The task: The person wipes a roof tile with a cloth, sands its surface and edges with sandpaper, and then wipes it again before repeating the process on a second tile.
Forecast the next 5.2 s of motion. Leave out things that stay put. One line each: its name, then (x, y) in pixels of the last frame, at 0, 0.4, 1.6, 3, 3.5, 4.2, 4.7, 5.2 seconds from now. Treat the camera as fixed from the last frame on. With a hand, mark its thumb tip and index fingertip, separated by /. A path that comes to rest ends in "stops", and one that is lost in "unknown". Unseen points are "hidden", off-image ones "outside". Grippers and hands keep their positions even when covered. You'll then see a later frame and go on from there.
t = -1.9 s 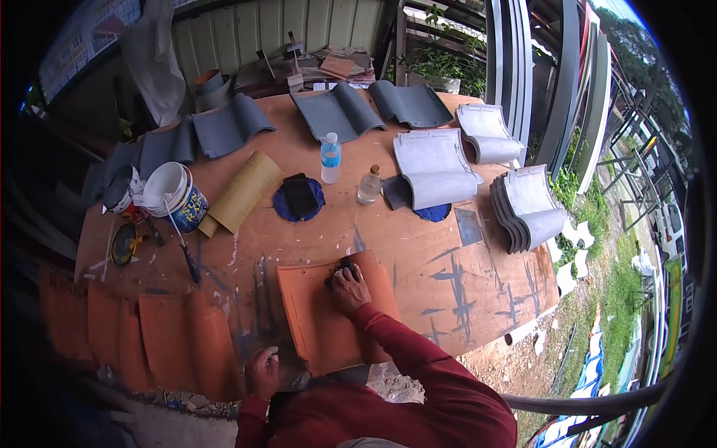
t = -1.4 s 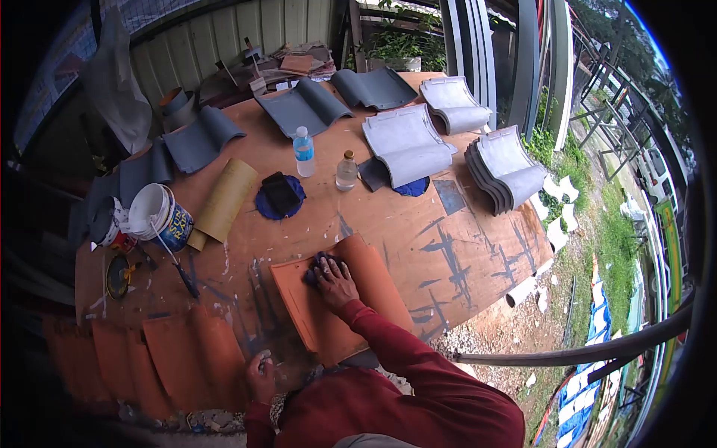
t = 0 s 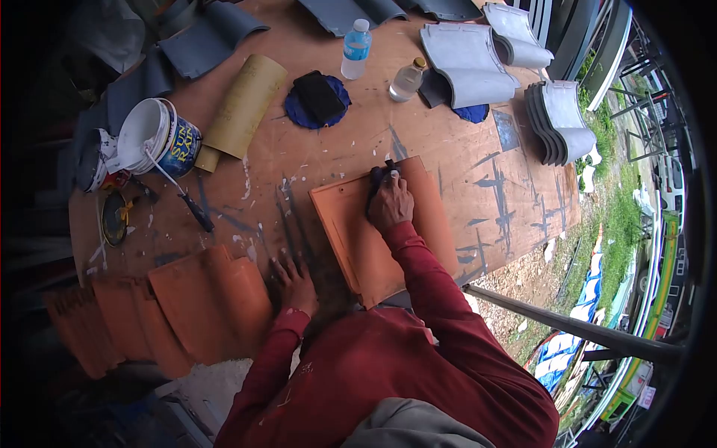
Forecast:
dark blue cloth: (382, 180) (385, 186) (335, 232) (394, 286) (353, 283) (416, 279) (487, 251) (485, 252)
left hand: (315, 295)/(296, 251) (315, 292)/(296, 250) (315, 297)/(301, 251) (315, 295)/(306, 250) (312, 297)/(305, 253) (312, 294)/(306, 251) (342, 260)/(321, 250) (352, 262)/(321, 253)
right hand: (376, 190)/(383, 179) (376, 198)/(375, 179) (348, 260)/(340, 243) (407, 309)/(402, 303) (367, 308)/(361, 298) (435, 303)/(435, 292) (460, 245)/(468, 232) (437, 213)/(438, 219)

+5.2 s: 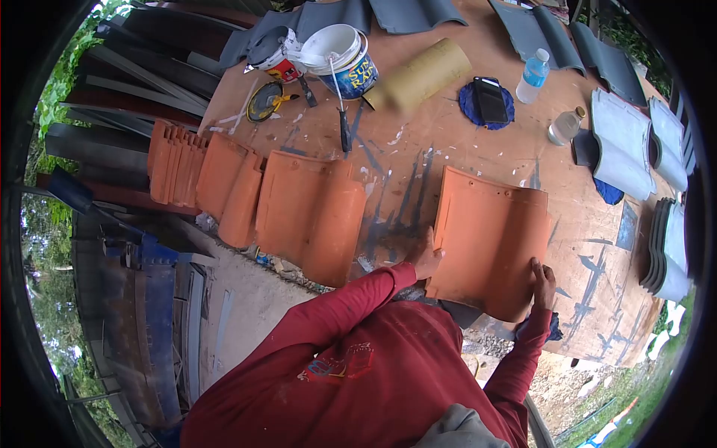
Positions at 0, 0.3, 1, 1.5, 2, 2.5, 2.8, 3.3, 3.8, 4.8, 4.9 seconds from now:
orange clay roof tile: (488, 243) (485, 244) (316, 212) (321, 209) (322, 208) (313, 215) (313, 214) (296, 209) (314, 219) stops
left hand: (444, 248)/(424, 226) (427, 245)/(412, 222) (262, 197)/(263, 189) (229, 196)/(228, 190) (261, 209)/(254, 205) (253, 216)/(245, 218) (218, 200)/(216, 200) (213, 218)/(208, 222) (221, 231)/(229, 223) (207, 169)/(203, 163) (209, 168)/(205, 161)
right hand: (536, 257)/(533, 266) (535, 260)/(534, 271) (333, 239)/(360, 249) (320, 229)/(350, 241) (325, 226)/(355, 242) (316, 237)/(346, 247) (307, 235)/(331, 233) (274, 200)/(282, 182) (300, 223)/(302, 201) (228, 213)/(248, 209) (230, 212)/(252, 209)

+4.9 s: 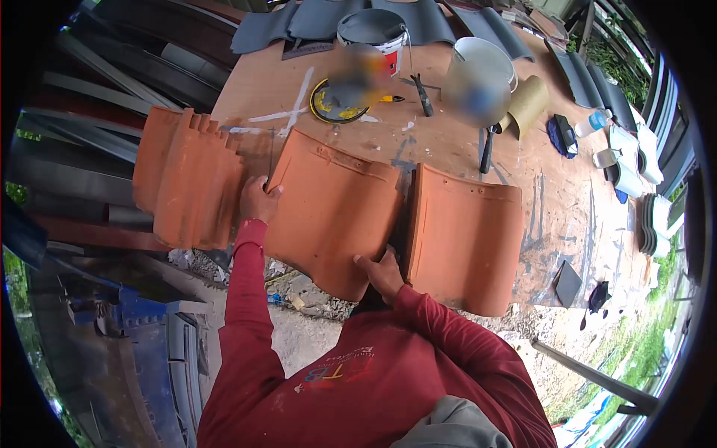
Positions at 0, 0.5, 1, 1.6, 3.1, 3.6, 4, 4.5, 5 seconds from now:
orange clay roof tile: (329, 213) (322, 234) (551, 261) (612, 242) (640, 258) (615, 249) (587, 250) (582, 248) (567, 250)
dark gray folded sandpaper: (567, 283) (567, 283) (567, 283) (567, 283) (570, 290) (591, 301) (588, 283) (587, 284) (574, 291)
left hand: (278, 185)/(265, 175) (246, 194)/(239, 196) (491, 229)/(471, 230) (599, 261)/(597, 246) (650, 238)/(645, 243) (615, 222)/(611, 226) (565, 226)/(564, 231) (550, 225)/(549, 228) (539, 235)/(542, 236)
right hand: (357, 253)/(376, 245) (355, 272)/(385, 264) (560, 277)/(550, 266) (635, 252)/(625, 247) (590, 294)/(598, 288) (607, 302)/(614, 296) (598, 291)/(603, 282) (591, 291)/(600, 273) (576, 293)/(583, 284)

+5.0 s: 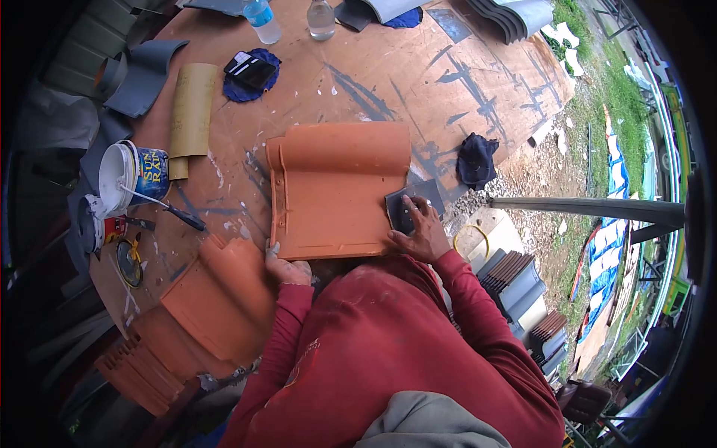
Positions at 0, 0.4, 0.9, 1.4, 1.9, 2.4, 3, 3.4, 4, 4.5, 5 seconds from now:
dark gray folded sandpaper: (412, 205) (406, 214) (436, 234) (463, 184) (404, 223) (402, 200) (402, 201) (402, 192) (400, 225) (403, 195) (401, 204)
left hand: (269, 238)/(275, 233) (325, 265)/(331, 265) (413, 219)/(416, 206) (374, 210)/(374, 207) (351, 205)/(353, 194) (356, 197)/(353, 186) stops
right hand: (392, 230)/(407, 198) (412, 205)/(417, 180) (470, 240)/(502, 207) (466, 197)/(469, 190) (400, 235)/(397, 210) (400, 219)/(398, 193) (400, 220)/(396, 193) (401, 216)/(398, 189) (395, 239)/(398, 209) (395, 217)/(400, 189) (390, 215)/(398, 190)

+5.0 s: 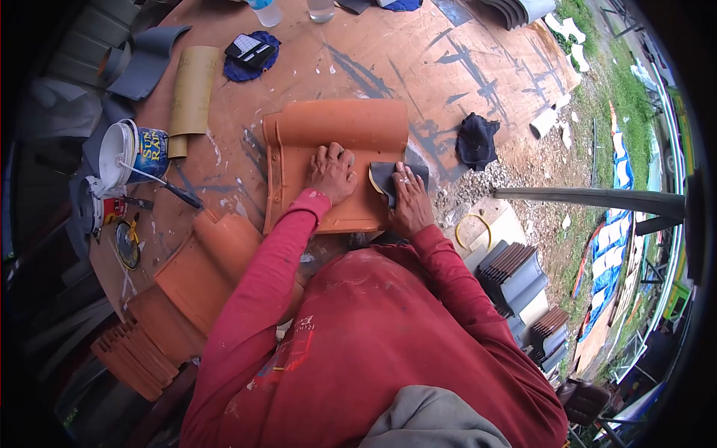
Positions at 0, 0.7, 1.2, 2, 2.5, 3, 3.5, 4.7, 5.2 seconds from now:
orange clay roof tile: (334, 166) (334, 166) (334, 166) (337, 165) (340, 158) (356, 127) (358, 127) (353, 121) (346, 176)
dark gray folded sandpaper: (399, 183) (458, 206) (448, 182) (490, 88) (472, 184) (419, 167) (420, 171) (431, 159) (444, 96)
left hand: (351, 169)/(347, 157) (414, 211)/(411, 180) (432, 210)/(435, 184) (340, 239)/(338, 212) (341, 208)/(352, 185) (389, 125)/(364, 89) (389, 126)/(356, 89) (397, 110)/(365, 75) (324, 220)/(309, 190)
right hand: (386, 191)/(395, 166) (461, 213)/(460, 208) (453, 192)/(449, 176) (494, 96)/(494, 82) (488, 188)/(481, 181) (439, 179)/(451, 150) (437, 190)/(460, 149) (453, 177)/(464, 134) (452, 124)/(483, 101)

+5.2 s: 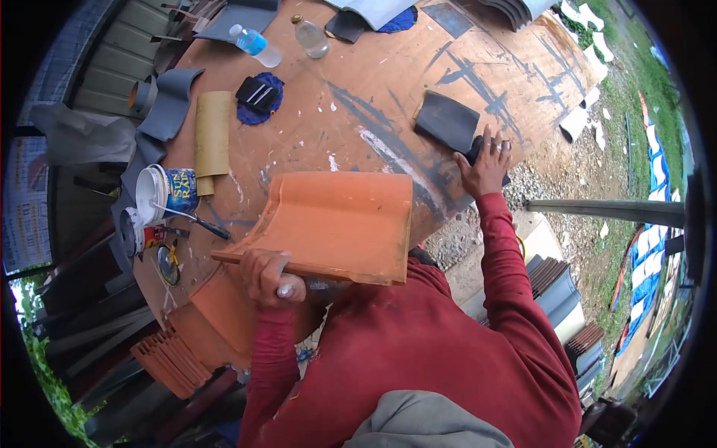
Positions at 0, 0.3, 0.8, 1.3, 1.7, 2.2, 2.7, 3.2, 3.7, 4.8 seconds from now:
orange clay roof tile: (330, 227) (302, 243) (297, 246) (288, 246) (296, 243) (297, 244) (302, 238) (304, 234) (304, 237) (306, 229)
dark blue cloth: (482, 155) (497, 156) (306, 192) (236, 208) (230, 210) (274, 177) (280, 179) (409, 221) (320, 257) (347, 305)
left hand: (285, 282)/(283, 252) (216, 270)/(202, 254) (197, 230)/(187, 211) (196, 221)/(188, 206) (194, 215)/(187, 202) (201, 204)/(189, 192) (214, 191)/(194, 179) (207, 192)/(197, 178) (202, 198)/(206, 187) (211, 191)/(207, 181)
right hand: (455, 152)/(486, 123) (484, 163)/(491, 149) (298, 198)/(294, 193) (246, 212)/(239, 205) (234, 217)/(224, 213) (262, 189)/(255, 179) (278, 198)/(267, 185) (399, 209)/(386, 201) (347, 265)/(331, 260) (381, 303)/(360, 301)

